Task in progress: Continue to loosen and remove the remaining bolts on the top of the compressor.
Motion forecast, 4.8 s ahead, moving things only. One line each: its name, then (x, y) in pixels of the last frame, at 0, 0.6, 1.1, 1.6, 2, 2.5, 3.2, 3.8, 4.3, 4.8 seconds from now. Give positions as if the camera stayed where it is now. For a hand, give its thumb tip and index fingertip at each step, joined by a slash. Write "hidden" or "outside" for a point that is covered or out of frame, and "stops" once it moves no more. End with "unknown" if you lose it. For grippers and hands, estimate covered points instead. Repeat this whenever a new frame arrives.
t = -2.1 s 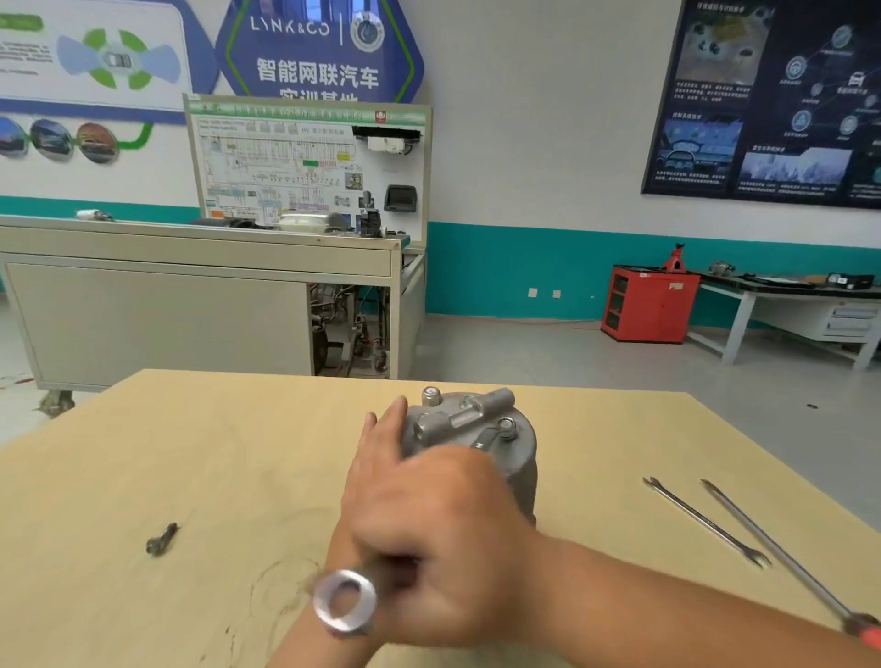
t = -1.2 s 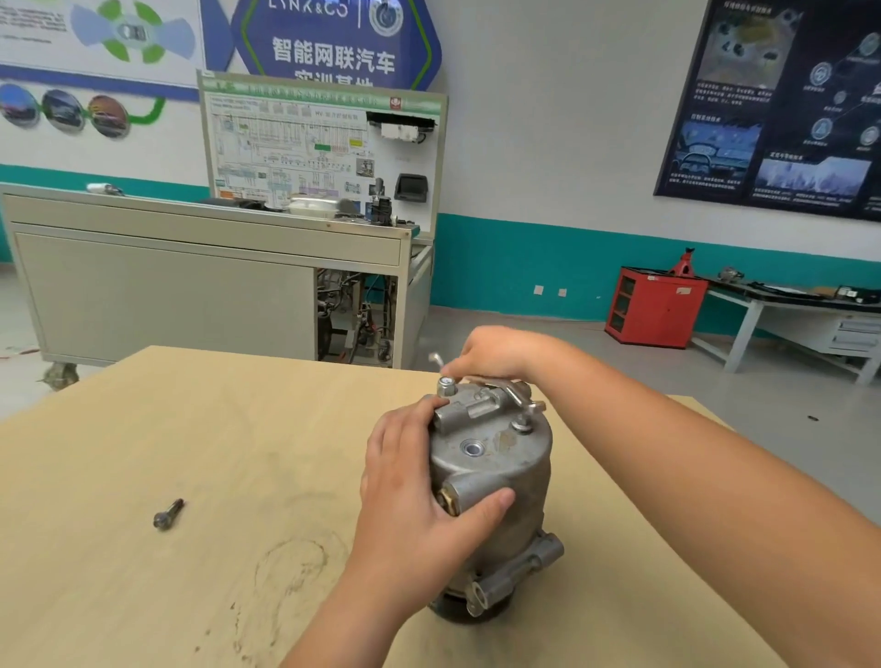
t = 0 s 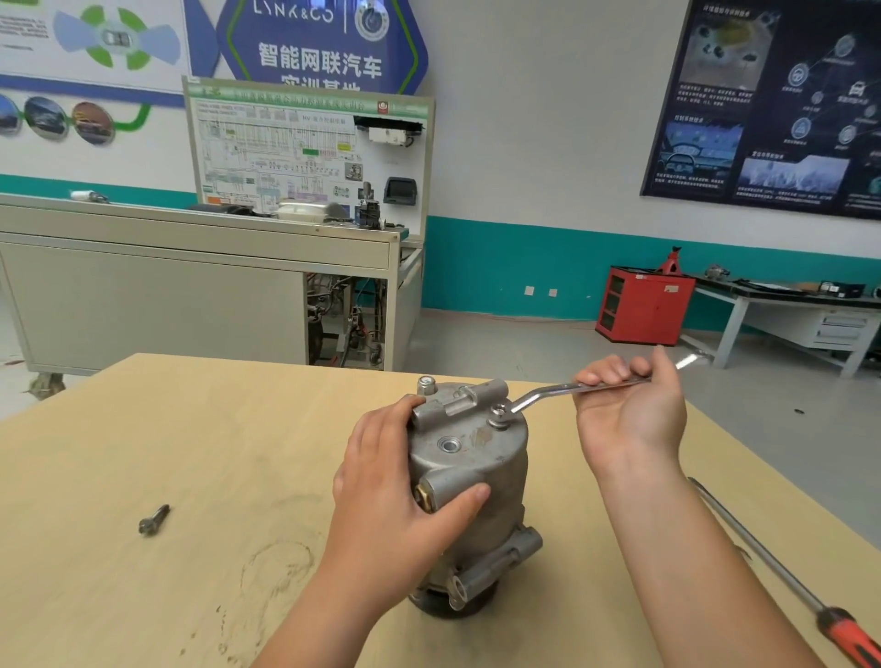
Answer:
silver offset box wrench: (592, 386) (479, 356) (328, 395) (603, 483) (553, 367) (425, 361) (643, 446) (432, 359) (439, 506) (551, 361)
left hand: (486, 490)/(427, 389) (499, 463)/(525, 412) (390, 466)/(373, 422) (485, 451)/(467, 390) (481, 478)/(431, 384) (479, 481)/(430, 385) (476, 484)/(423, 382) (479, 484)/(432, 382) (462, 486)/(441, 398) (476, 484)/(425, 381)
right hand: (650, 351)/(639, 371) (430, 303)/(442, 327) (294, 391)/(318, 379) (684, 522)/(606, 514) (589, 324)/(569, 334) (371, 346)/(393, 366) (730, 405)/(666, 480) (388, 341)/(400, 361) (389, 553)/(396, 494) (558, 325)/(550, 328)

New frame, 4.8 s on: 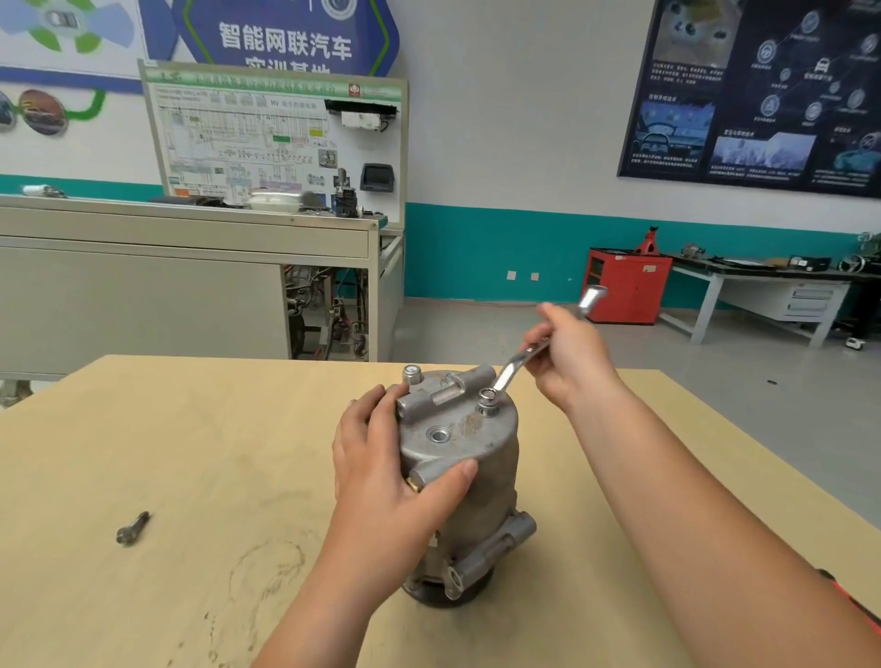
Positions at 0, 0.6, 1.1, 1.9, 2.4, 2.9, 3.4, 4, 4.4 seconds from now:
silver offset box wrench: (540, 344) (316, 394) (643, 442) (311, 402) (637, 412) (457, 336) (447, 517) (539, 340) (549, 314)
gray metal compressor: (458, 492) (459, 493) (458, 492) (458, 493) (459, 492) (459, 490) (460, 473) (458, 491) (459, 490)
left hand: (469, 474)/(412, 370) (461, 485)/(427, 385) (477, 473)/(422, 377) (478, 467)/(458, 394) (467, 475)/(413, 373) (464, 475)/(406, 369) (428, 475)/(413, 416) (466, 473)/(410, 372) (471, 467)/(410, 369)
right hand: (545, 307)/(537, 311) (299, 380)/(305, 400) (641, 377)/(636, 457) (297, 400)/(285, 393) (696, 378)/(666, 416) (419, 304)/(423, 320) (375, 499)/(398, 501) (545, 308)/(535, 329) (567, 274)/(562, 299)

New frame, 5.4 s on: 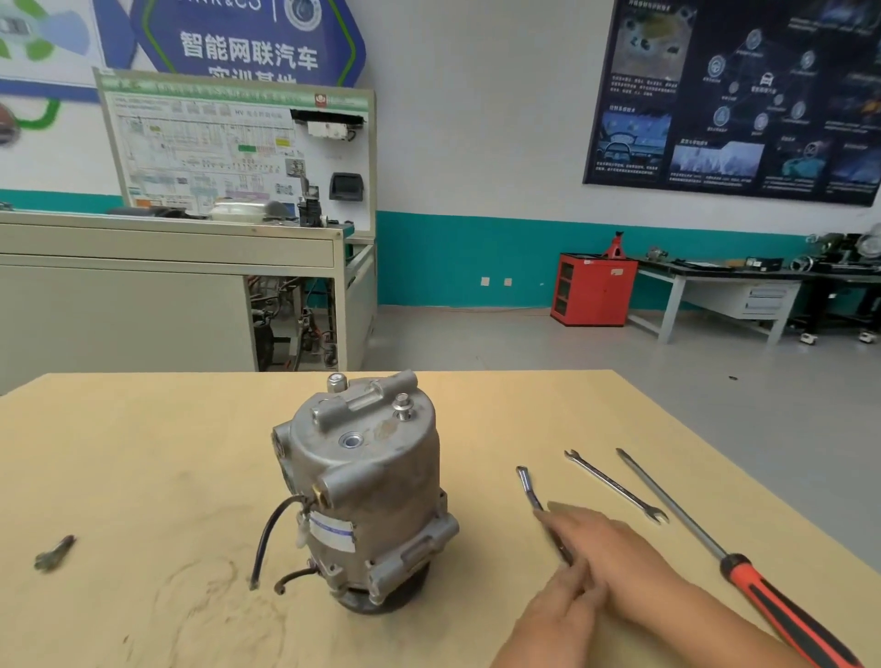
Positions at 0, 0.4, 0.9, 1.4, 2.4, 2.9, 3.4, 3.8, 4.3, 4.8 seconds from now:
silver offset box wrench: (557, 541) (553, 539) (546, 536) (540, 532) (540, 532) (557, 537) (570, 468) (496, 410) (458, 485) (482, 466)
gray metal compressor: (369, 492) (369, 492) (369, 492) (369, 492) (369, 492) (369, 492) (369, 492) (372, 494) (367, 507) (394, 515)
short steel flange bolt: (403, 406) (402, 397) (352, 386) (59, 571) (63, 556) stops
left hand: (589, 617)/(591, 556) (427, 445)/(384, 353) (313, 429)/(322, 330) (15, 643)/(21, 601) unknown
right hand: (550, 531)/(523, 506) (383, 404)/(378, 377) (329, 395)/(317, 364) (60, 577)/(43, 561) unknown

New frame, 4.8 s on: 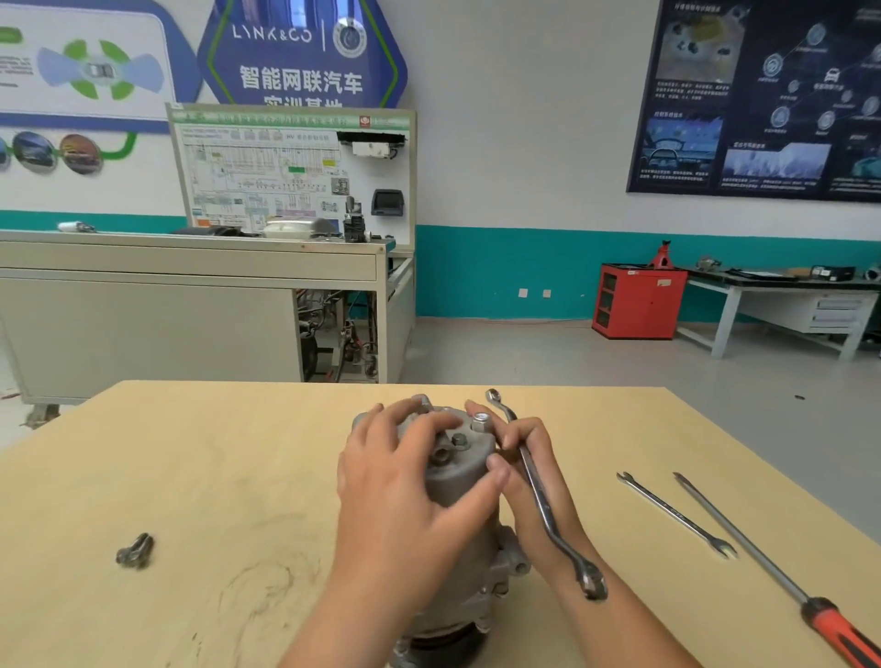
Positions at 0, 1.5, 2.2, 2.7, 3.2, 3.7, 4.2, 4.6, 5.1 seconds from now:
silver offset box wrench: (537, 489) (650, 555) (617, 600) (532, 607) hidden hidden hidden (608, 440) (677, 414)
gray metal compressor: (447, 534) (454, 546) (447, 554) (440, 554) hidden hidden hidden (453, 556) (448, 557)
left hand: (511, 482)/(473, 426) (521, 490)/(492, 419) (495, 519)/(462, 468) (490, 520)/(469, 478) unknown
right hand: (475, 456)/(505, 455) (554, 501)/(513, 477) (541, 575)/(490, 498) outside/(458, 541) unknown

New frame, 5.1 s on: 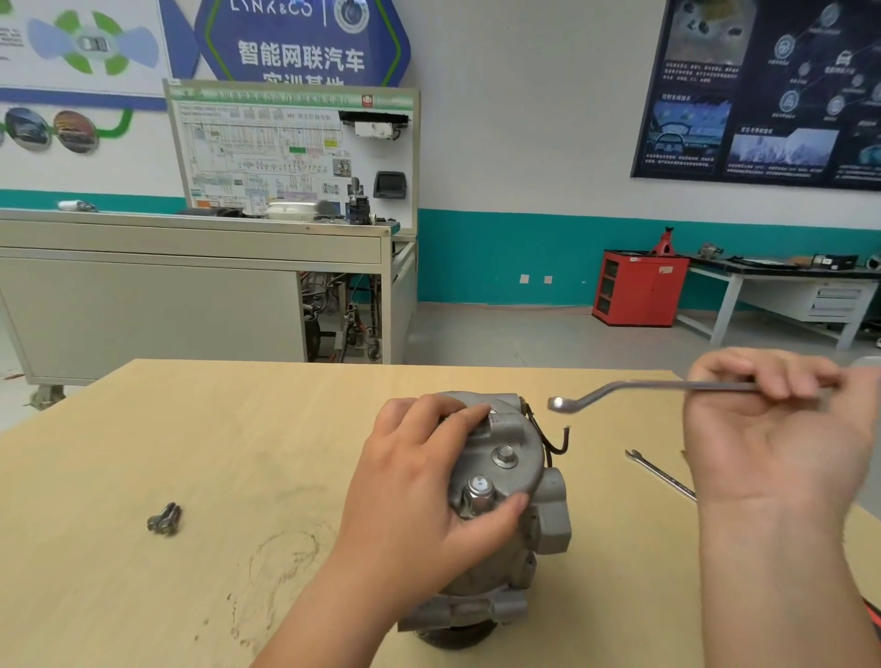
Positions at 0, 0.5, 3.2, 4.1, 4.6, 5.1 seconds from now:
silver offset box wrench: (702, 386) hidden hidden (595, 398) (618, 385) hidden

